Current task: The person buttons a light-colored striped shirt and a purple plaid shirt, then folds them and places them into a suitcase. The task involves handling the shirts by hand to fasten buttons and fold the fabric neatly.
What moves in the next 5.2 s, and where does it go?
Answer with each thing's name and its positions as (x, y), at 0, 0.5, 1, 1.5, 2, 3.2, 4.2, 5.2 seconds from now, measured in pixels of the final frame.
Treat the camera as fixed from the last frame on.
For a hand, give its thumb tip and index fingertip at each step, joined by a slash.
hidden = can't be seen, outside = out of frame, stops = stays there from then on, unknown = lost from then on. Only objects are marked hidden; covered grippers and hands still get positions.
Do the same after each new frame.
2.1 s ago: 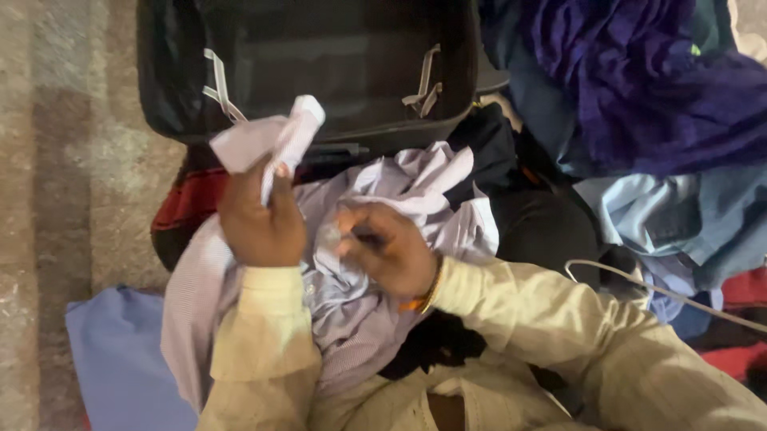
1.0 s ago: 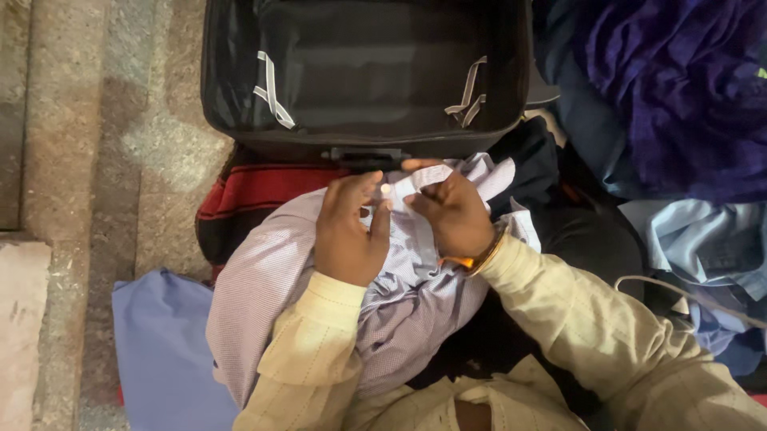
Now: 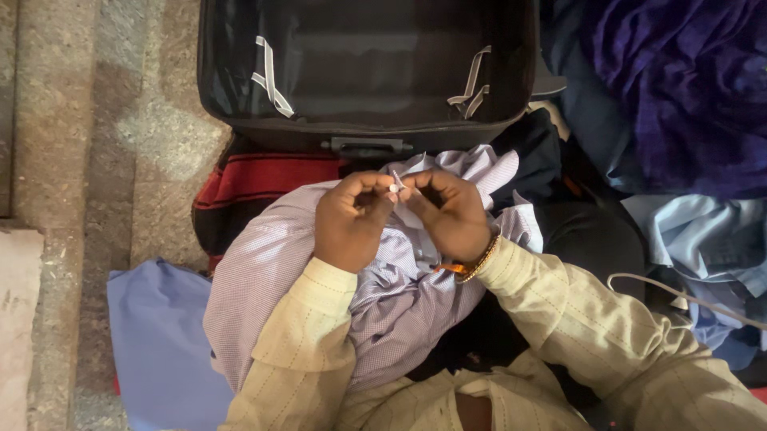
light striped shirt: (378, 278) (379, 279) (378, 278) (378, 277) (374, 279) (374, 275) (372, 240) (339, 230)
left hand: (394, 198)/(391, 184) (395, 196)/(394, 184) (396, 200)/(391, 177) (394, 197)/(389, 187) (392, 198)/(390, 187) (370, 183)/(377, 177) (343, 191)/(349, 185) (442, 194)/(438, 171)
right hand: (405, 197)/(401, 187) (410, 190)/(401, 188) (407, 197)/(407, 189) (405, 198)/(410, 189) (406, 199)/(403, 194) (391, 212)/(380, 178) (480, 205)/(493, 188) (460, 192)/(464, 168)

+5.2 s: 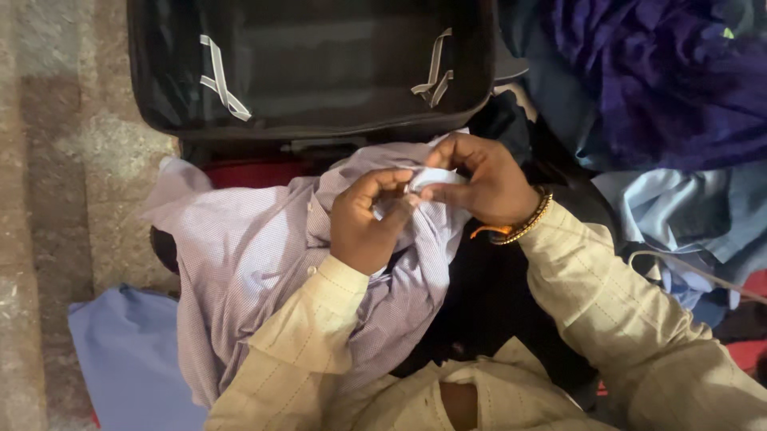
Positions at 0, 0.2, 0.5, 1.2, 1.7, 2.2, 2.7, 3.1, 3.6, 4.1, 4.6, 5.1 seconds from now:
light striped shirt: (306, 245) (303, 242) (306, 248) (305, 247) (300, 246) (300, 245) (301, 246) (301, 243) (301, 245) (303, 246) (304, 252) (332, 254)
left hand: (409, 197)/(403, 174) (405, 187)/(392, 142) (419, 190)/(414, 160) (411, 185)/(409, 166) (407, 182)/(400, 159) (403, 180)/(404, 163) (406, 185)/(408, 169) (411, 191)/(408, 164) (406, 187)/(405, 176) (394, 190)/(395, 190) (409, 191)/(409, 182) (303, 257)/(280, 225)
right hand: (427, 193)/(429, 168) (435, 184)/(439, 168) (428, 198)/(432, 186) (429, 179)/(428, 154) (419, 185)/(418, 170) (422, 187)/(420, 173) (418, 186)/(419, 176) (415, 192)/(419, 179) (413, 194)/(418, 181) (423, 183)/(408, 174) (420, 182)/(415, 180) (427, 233)/(431, 189)

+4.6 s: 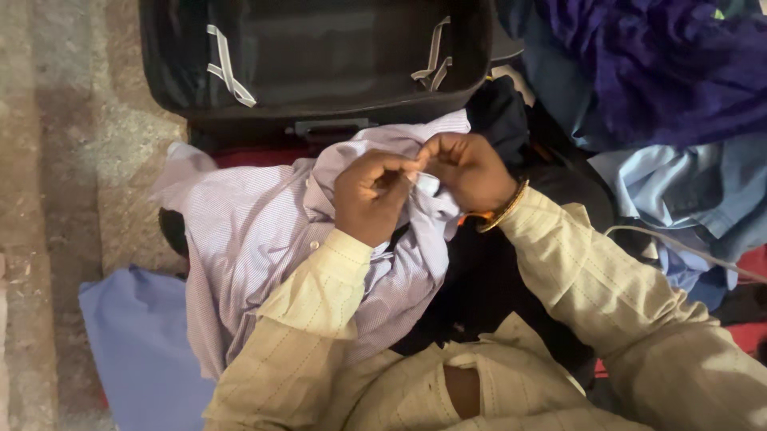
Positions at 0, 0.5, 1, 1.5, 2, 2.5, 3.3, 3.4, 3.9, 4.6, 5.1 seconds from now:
light striped shirt: (309, 233) (337, 236) (305, 250) (273, 204) (278, 192) (278, 203) outside outside (297, 24) (367, 170) (345, 147)
left hand: (413, 173)/(413, 165) (309, 238)/(286, 206) (183, 378)/(154, 319) (146, 260)/(102, 229) (213, 350)/(209, 327) (169, 298)/(161, 296) (93, 76)/(15, 32) (125, 96)/(65, 55) (134, 196)/(114, 177) (187, 336)/(175, 335) (83, 255)/(65, 246)
right hand: (425, 166)/(420, 164) (431, 217)/(436, 174) (467, 264)/(437, 233) (584, 74)/(537, 45) (355, 256)/(337, 232) (398, 292)/(394, 269) outside outside (639, 76)/(626, 53) (651, 200)/(647, 177) (633, 138)/(621, 119)

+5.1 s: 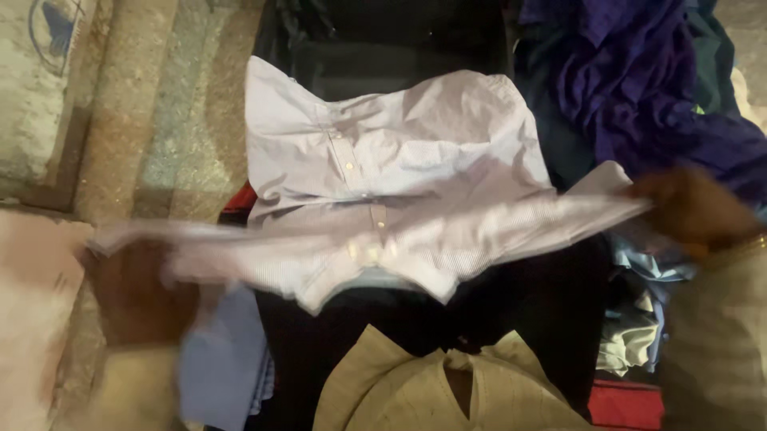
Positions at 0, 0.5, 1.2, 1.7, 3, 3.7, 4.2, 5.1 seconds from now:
light striped shirt: (383, 186) (368, 55) (414, 173) (408, 190) (432, 186) (426, 201) (412, 194) (388, 196)
left hand: (163, 248)/(152, 238) (160, 235)/(148, 222) (265, 333)/(254, 325) (192, 337)/(177, 327) (365, 283)/(351, 244) (282, 357)/(295, 342) (380, 328)/(371, 292) (295, 102)/(281, 102)
right hand: (645, 206)/(634, 188) (616, 153)/(617, 140) (685, 241)/(678, 228) (654, 283)/(639, 259) (639, 255)/(641, 265) (699, 250)/(671, 241) (725, 212)/(698, 194) (476, 225)/(482, 220)

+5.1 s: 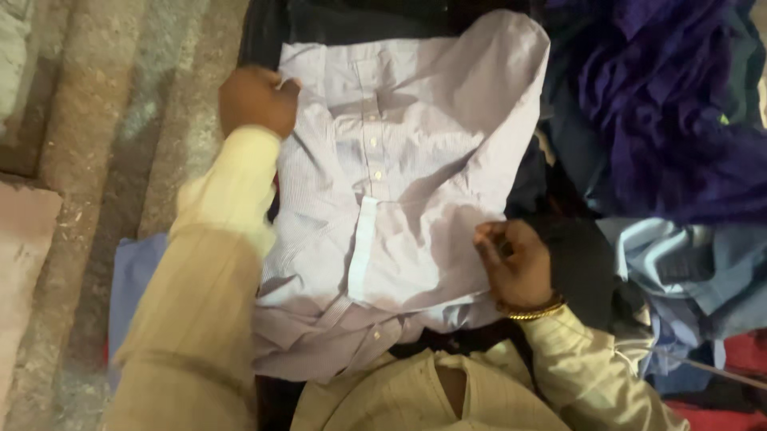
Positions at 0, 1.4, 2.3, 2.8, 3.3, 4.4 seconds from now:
light striped shirt: (389, 198) (405, 198) (387, 232) (394, 226) (421, 187) (389, 273)
left hand: (297, 87)/(281, 86) (383, 326)/(388, 306) (275, 344)/(276, 309) (299, 342)/(322, 300) (322, 155)/(340, 155) (269, 381)/(258, 307)
right hand: (480, 237)/(486, 232) (514, 102)/(554, 88) (487, 203)/(479, 183) (519, 298)/(481, 279) (516, 153)/(502, 157) (583, 353)/(554, 305)

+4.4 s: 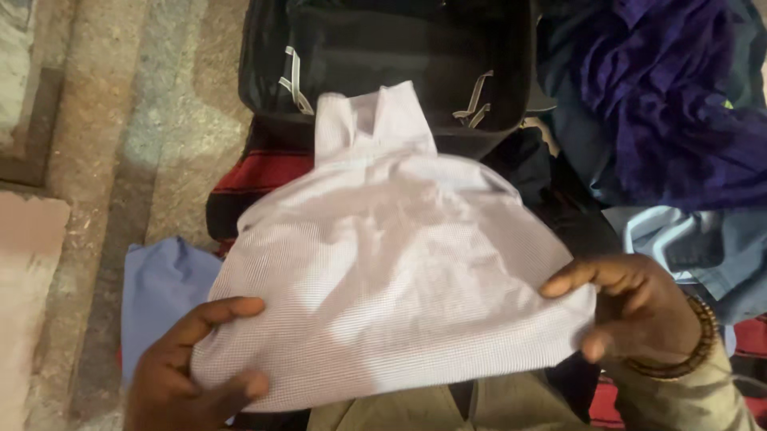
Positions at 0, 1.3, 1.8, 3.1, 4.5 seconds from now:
light striped shirt: (389, 263) (385, 202) (402, 229) (428, 86) (446, 89)
purple plaid shirt: (677, 114) (677, 114) (677, 114) (677, 114) (569, 117)
left hand: (271, 375)/(259, 302) (325, 224)/(292, 182) (329, 280)/(335, 272) (410, 140)/(399, 126) (435, 155)/(433, 152)
right hand: (584, 337)/(554, 291) (437, 222)/(433, 226) (479, 230)/(467, 237) (442, 142)/(468, 152) (443, 264)/(430, 269)

